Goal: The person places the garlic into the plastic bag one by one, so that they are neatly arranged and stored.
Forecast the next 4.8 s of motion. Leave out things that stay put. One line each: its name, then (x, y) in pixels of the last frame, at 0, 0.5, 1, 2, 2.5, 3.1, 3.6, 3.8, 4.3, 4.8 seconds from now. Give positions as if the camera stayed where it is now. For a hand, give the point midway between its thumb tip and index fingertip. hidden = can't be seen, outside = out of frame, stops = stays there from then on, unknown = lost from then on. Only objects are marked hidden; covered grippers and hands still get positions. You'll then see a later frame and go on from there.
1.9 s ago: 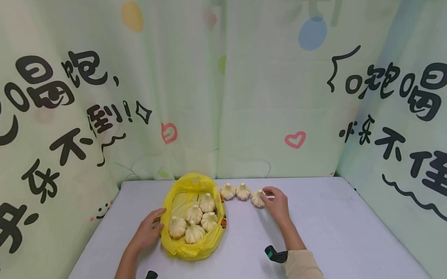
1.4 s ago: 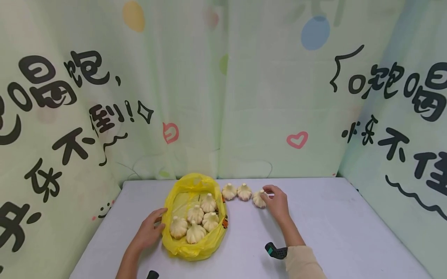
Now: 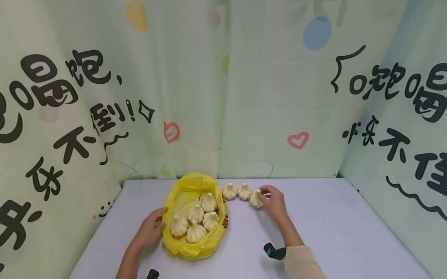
white garlic bulb: (256, 199) (252, 197) (244, 194) (224, 193) (218, 193) (212, 190) (208, 188) (207, 187) (204, 187) (201, 188)
right hand: (263, 190) (259, 189) (252, 187) (233, 184) (226, 185) (219, 182) (215, 179) (214, 178) (210, 178) (208, 179)

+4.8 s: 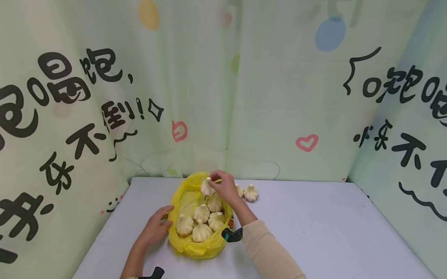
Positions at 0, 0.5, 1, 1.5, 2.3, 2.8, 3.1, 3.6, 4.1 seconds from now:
white garlic bulb: (207, 188) (207, 191) (206, 193) (204, 194) stops
right hand: (215, 179) (214, 182) (214, 184) (212, 187) (215, 186) (220, 186) (225, 185) (233, 185) (240, 184)

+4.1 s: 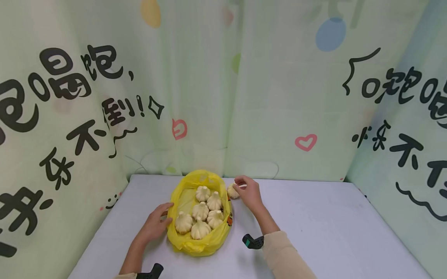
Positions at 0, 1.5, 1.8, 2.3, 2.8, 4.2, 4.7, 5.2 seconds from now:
white garlic bulb: (250, 192) (250, 192) (250, 192) (248, 192) (249, 193) (239, 186) (230, 186) (221, 185)
right hand: (240, 182) (255, 183) (255, 183) (254, 184) (255, 184) (245, 178) (236, 178) (227, 177)

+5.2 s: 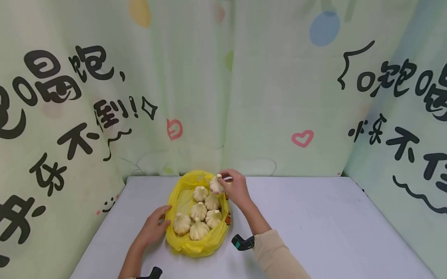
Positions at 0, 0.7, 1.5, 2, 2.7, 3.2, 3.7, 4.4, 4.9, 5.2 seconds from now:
white garlic bulb: (217, 185) (208, 186) (197, 192) (193, 194) (187, 199) (185, 201) (183, 205) stops
right hand: (224, 176) (214, 177) (205, 182) (201, 185) (195, 190) (192, 193) (190, 196) (190, 196) (193, 192) (196, 190)

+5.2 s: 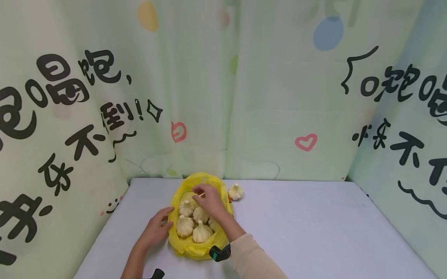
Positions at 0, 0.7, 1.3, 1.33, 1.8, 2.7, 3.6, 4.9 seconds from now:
right hand: (199, 192) (208, 188) (216, 185) (217, 185) (223, 184) (232, 182) (239, 185) (241, 186)

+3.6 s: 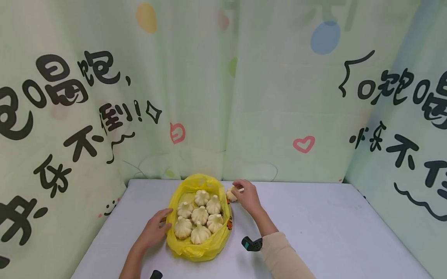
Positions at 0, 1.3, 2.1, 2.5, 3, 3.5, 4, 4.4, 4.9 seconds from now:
white garlic bulb: (232, 194) (233, 194) (232, 189) (228, 184) (220, 182) (212, 182) (206, 184) (202, 186) (195, 188)
right hand: (238, 186) (239, 187) (239, 182) (235, 178) (227, 175) (220, 176) (213, 178) (209, 179) (203, 182)

